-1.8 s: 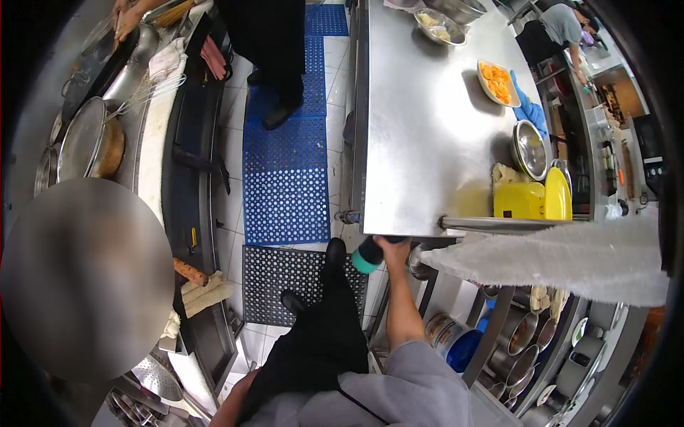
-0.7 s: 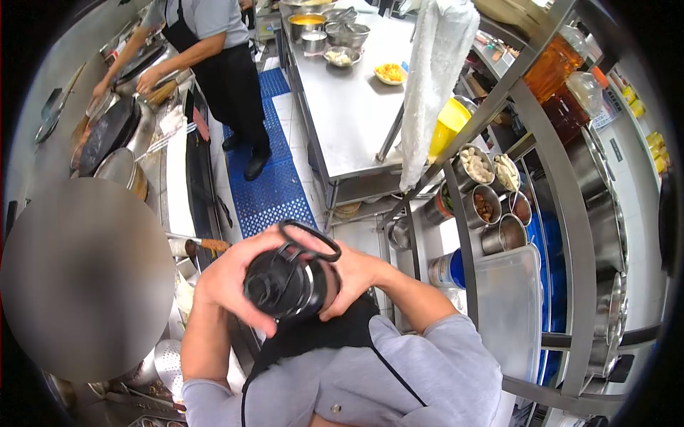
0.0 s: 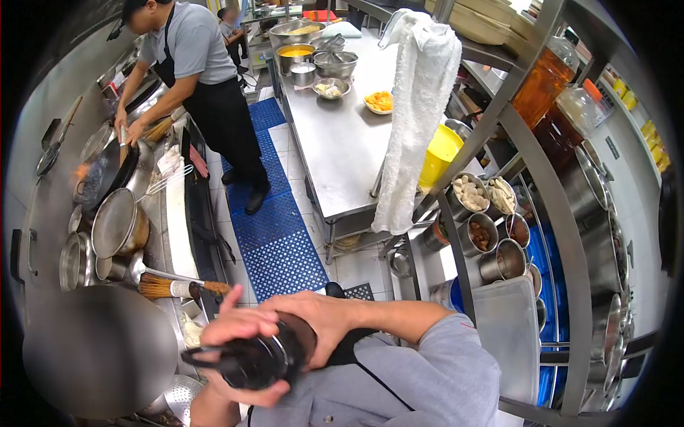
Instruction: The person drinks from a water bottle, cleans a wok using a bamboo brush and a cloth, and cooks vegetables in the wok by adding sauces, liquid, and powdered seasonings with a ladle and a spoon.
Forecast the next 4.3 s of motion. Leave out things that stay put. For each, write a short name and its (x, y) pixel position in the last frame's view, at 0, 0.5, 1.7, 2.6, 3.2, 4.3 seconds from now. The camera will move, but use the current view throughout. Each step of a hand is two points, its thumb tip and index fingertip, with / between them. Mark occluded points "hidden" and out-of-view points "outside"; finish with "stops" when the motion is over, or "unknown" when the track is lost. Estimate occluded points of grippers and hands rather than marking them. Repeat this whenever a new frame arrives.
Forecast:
black water bottle with teal base: (286, 345) (283, 298) (309, 283) (325, 341) (318, 353) (324, 421)
black bottle lid with loop handle: (251, 360) (256, 290) (289, 281) (247, 322) (255, 337) (256, 352)
left hand: (288, 383)/(246, 319) (264, 330)/(233, 245) (323, 304)/(267, 230) (228, 318)/(248, 308) (238, 328)/(254, 324) (238, 345)/(257, 340)
right hand: (307, 364)/(259, 313) (287, 331)/(270, 265) (303, 321)/(306, 257) (302, 332)/(301, 272) (299, 336)/(295, 284) (314, 391)/(335, 374)

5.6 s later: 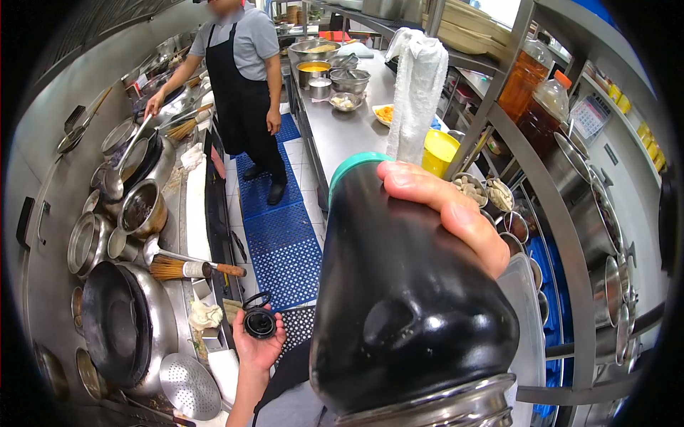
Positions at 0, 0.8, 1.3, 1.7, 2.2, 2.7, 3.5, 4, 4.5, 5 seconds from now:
black water bottle with teal base: (404, 294) (403, 298) hidden hidden hidden hidden (417, 296) (337, 289) (336, 302) (326, 302)
black bottle lid with loop handle: (259, 322) (258, 323) (262, 327) (263, 328) (267, 326) (262, 328) (255, 306) (297, 281) (305, 297) (290, 297)
left hand: (237, 310)/(265, 306) (235, 311)/(267, 304) (241, 312)/(259, 306) (242, 314)/(261, 304) (242, 317)/(263, 304) (238, 316)/(267, 307) (224, 299)/(255, 287) (314, 324)/(274, 243) (323, 332)/(306, 261) (301, 329)/(220, 233)
right hand: (394, 265)/(424, 200) (395, 259)/(438, 202) unknown

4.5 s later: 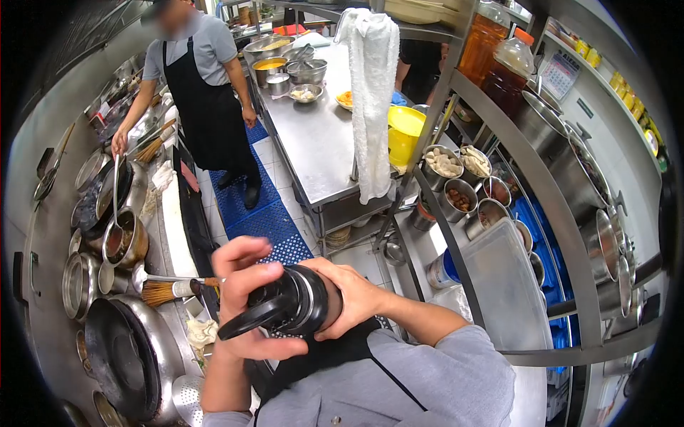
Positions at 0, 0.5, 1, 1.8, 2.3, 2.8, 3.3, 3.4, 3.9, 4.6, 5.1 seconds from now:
black water bottle with teal base: (318, 299) (309, 301) (312, 299) (310, 277) (310, 266) (295, 296) (290, 314) (286, 311) (321, 289) (350, 237) hidden
black bottle lid with loop handle: (280, 302) (266, 304) (261, 307) (259, 303) (257, 288) (251, 289) (245, 309) (241, 304) (294, 279) hidden hidden
left hand: (306, 334)/(272, 266) (282, 335)/(188, 252) (300, 347)/(183, 259) (294, 335)/(209, 248) (299, 313)/(202, 254) (280, 311)/(204, 243) (277, 331)/(215, 232) (272, 330)/(211, 227) (304, 296)/(298, 242) (298, 334)/(291, 337) (295, 327)/(289, 328)
right hand: (321, 332)/(298, 267) (312, 335)/(287, 268) (310, 332)/(291, 267) (316, 318)/(305, 281) (300, 318)/(298, 288) (289, 325)/(280, 263) (299, 343)/(271, 278) (295, 343)/(268, 273) (323, 313)/(306, 257) (348, 214)/(360, 210) (339, 197)/(349, 196)

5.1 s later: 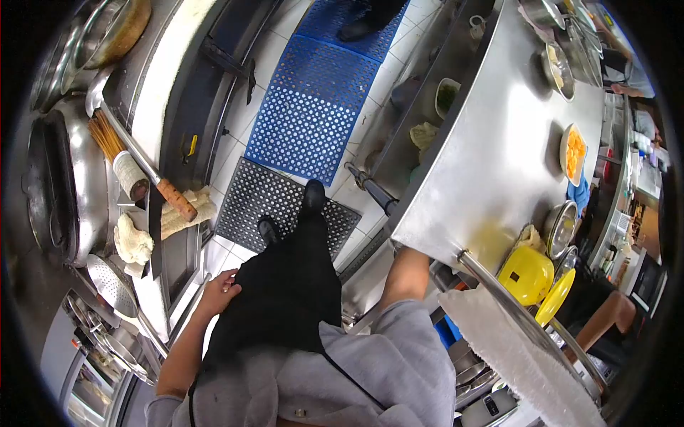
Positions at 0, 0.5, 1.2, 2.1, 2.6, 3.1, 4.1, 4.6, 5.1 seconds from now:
long steel ladle with wooden handle: (134, 147) (134, 147) (94, 178) (53, 239) (53, 239) (53, 239) (51, 236) (34, 309) hidden
cream-colored cloth: (133, 240) (133, 240) (133, 240) (133, 240) (133, 240) (133, 240) (109, 301) (151, 343) (159, 357)
left hand: (240, 289)/(235, 272) (249, 291)/(247, 283) (157, 356)/(141, 353) (114, 312)/(99, 306) (126, 261)/(104, 251) (105, 290)/(105, 287) (91, 314)/(97, 285) (141, 357)/(142, 335) (147, 372)/(148, 352)
right hand: (431, 189)/(438, 193) (424, 197)/(429, 195) (156, 195)/(163, 190) (181, 154)/(181, 155) (215, 155)/(216, 156) (265, 180)/(270, 178) (168, 170)/(172, 142) (121, 220)/(126, 212) unknown

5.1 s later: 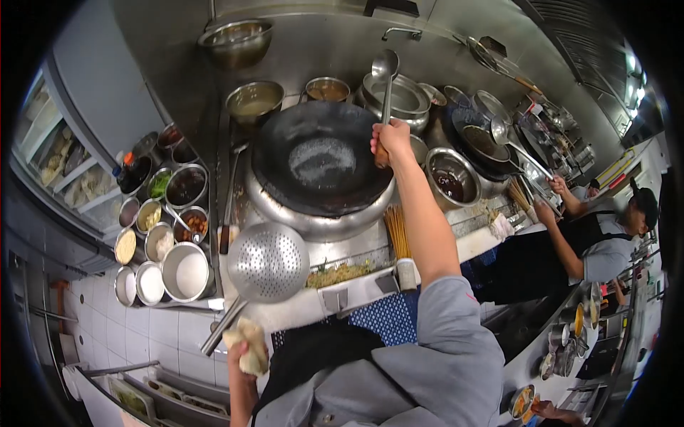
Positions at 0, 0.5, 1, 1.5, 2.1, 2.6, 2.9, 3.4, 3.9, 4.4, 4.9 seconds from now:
long steel ladle with wooden handle: (386, 107) (393, 59) (407, 99) (379, 81) (263, 123) (361, 100) (411, 103) (404, 94) (314, 133) (311, 143) (407, 102)
cream-colored cloth: (248, 344) (252, 352) (255, 326) (264, 338) (254, 360) (261, 335) (270, 346) (286, 335) (273, 355) (276, 341) (271, 335)
left hand: (242, 342)/(251, 331) (242, 345)/(250, 340) (252, 322)/(253, 315) (260, 330)/(264, 321) (249, 354)/(250, 343) (258, 326)/(260, 318) (266, 335)/(262, 328) (294, 330)/(284, 324) (277, 351)/(271, 341) (283, 336)/(277, 326) (274, 331)/(264, 322)
right hand: (377, 125)/(377, 127) (389, 67)/(389, 70) (406, 115)/(404, 117) (392, 78)/(378, 84) (272, 123)/(275, 124) (376, 124)/(379, 111) (409, 117)/(414, 118) (415, 91)/(410, 92) (344, 118)/(322, 128) (346, 176)/(341, 153) (389, 118)/(393, 120)

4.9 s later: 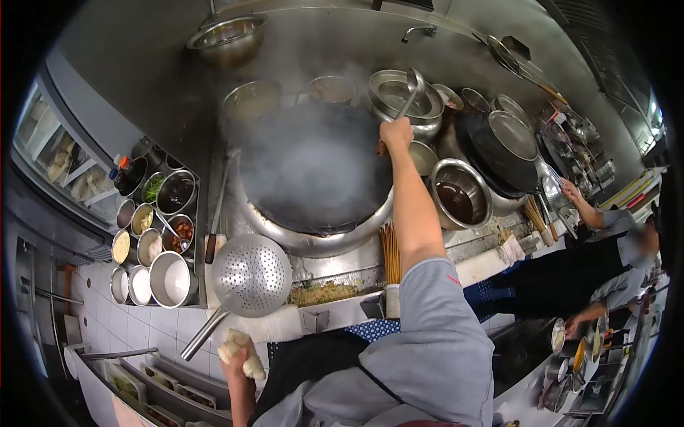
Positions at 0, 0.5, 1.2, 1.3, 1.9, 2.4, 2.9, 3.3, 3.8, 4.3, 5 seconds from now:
long steel ladle with wooden handle: (404, 110) (403, 122) (292, 302) (297, 305) (405, 298) (391, 299) stops
cream-colored cloth: (242, 352) (246, 351) (255, 356) (255, 356) (262, 343) (274, 336) (258, 331) (248, 342) (237, 342) (234, 337) (243, 336)
bamboo wok brush: (391, 267) (391, 267) (391, 267) (391, 267) (391, 267) (395, 268) (397, 225) (287, 165) (287, 142) (282, 158) (309, 213)
left hand: (242, 351)/(236, 338) (250, 346)/(247, 336) (259, 354)/(262, 343) (261, 354)/(264, 343) (267, 344)/(269, 329) (281, 338)/(281, 319) (264, 330)/(266, 319) (251, 342)/(251, 328) (237, 339)/(239, 327) (239, 336)/(238, 325) (248, 339)/(249, 324)
right hand: (388, 126)/(394, 127) (430, 113)/(431, 113) (397, 279)/(391, 264) (392, 307)/(403, 279) (413, 326)/(426, 307) (398, 301)/(416, 280) (398, 275)/(414, 242) (293, 184)/(297, 165) (278, 162)/(289, 147) (278, 174)/(286, 157) (326, 228)/(322, 211)

